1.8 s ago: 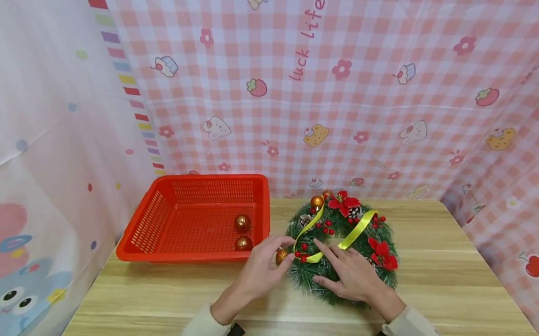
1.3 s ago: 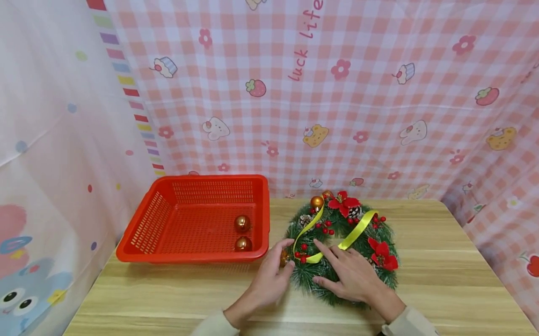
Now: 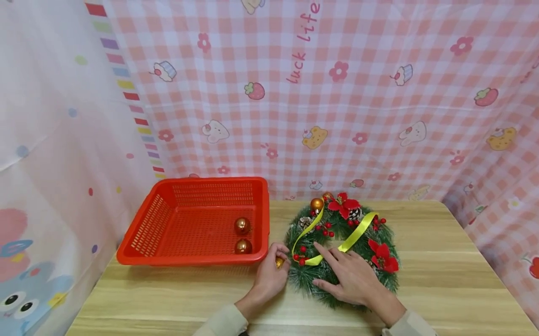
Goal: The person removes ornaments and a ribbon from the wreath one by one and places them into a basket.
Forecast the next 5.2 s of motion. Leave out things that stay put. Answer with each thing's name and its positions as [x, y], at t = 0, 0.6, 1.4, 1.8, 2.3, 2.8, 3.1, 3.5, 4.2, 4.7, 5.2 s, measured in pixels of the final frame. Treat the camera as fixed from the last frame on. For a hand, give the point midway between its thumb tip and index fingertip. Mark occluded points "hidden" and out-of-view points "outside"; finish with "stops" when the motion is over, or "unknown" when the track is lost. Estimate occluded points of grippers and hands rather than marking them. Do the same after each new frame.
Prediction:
yellow satin ribbon: [316, 259] [316, 259] [316, 259] [316, 259] [316, 259] [316, 259] [316, 259] [316, 259] [316, 259] [314, 261] [310, 268]

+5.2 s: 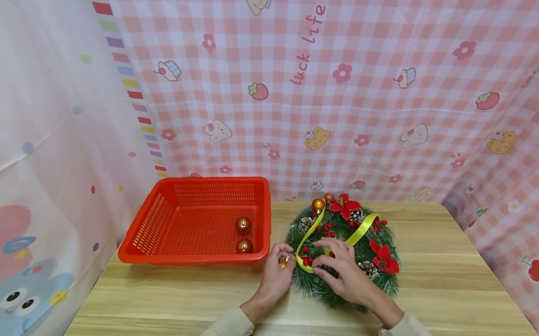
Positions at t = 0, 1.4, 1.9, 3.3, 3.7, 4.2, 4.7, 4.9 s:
yellow satin ribbon: [311, 269] [309, 253] [321, 243] [315, 255] stops
left hand: [292, 250] [292, 249] [292, 248] [292, 248] [292, 246] [299, 248] [301, 254] [301, 258]
right hand: [309, 267] [306, 246] [319, 239] [306, 254] stops

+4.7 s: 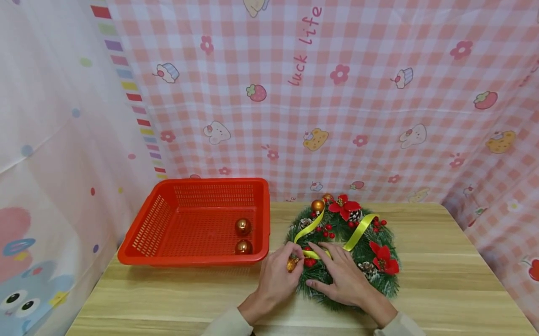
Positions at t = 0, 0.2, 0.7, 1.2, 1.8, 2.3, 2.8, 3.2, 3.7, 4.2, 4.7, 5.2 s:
small gold ball ornament: [291, 265] [289, 268] [284, 271] [285, 274] [273, 261] [230, 232] [214, 231] [213, 231] [209, 242] [205, 252] stops
left hand: [301, 255] [301, 259] [293, 262] [293, 266] [287, 249] [246, 221] [227, 220] [228, 220] [233, 214] [267, 220] [270, 224] [271, 224]

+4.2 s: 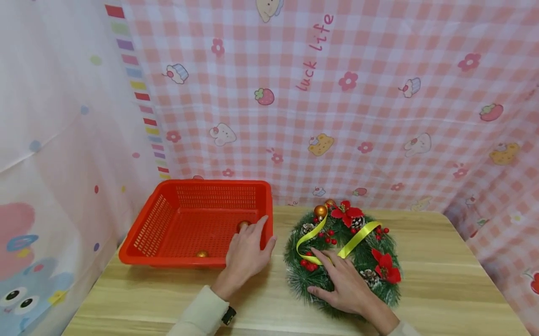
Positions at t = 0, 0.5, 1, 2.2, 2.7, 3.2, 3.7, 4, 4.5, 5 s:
right hand: [306, 262] [307, 264] [317, 271] [306, 243] [306, 252] [306, 266] [310, 264] [308, 253] [317, 243] [315, 250]

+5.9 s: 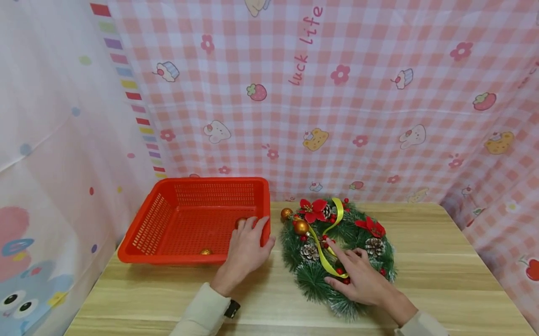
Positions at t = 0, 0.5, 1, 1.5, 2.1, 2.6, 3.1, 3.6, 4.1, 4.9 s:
left hand: [272, 224] [309, 228] [304, 222] [308, 231] [317, 229] [319, 225] stops

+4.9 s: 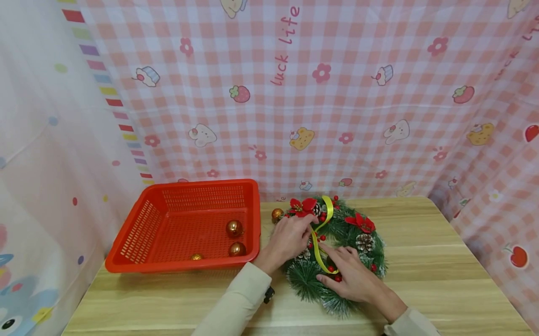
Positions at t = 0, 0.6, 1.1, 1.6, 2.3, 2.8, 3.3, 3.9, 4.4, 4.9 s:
orange-gold ball ornament: hidden [310, 230] hidden hidden hidden hidden [244, 222] [204, 230] [205, 229] [219, 248]
left hand: [311, 223] [320, 224] [313, 218] [307, 219] [307, 217] [294, 213] [256, 212] [218, 219] [218, 220] [224, 217]

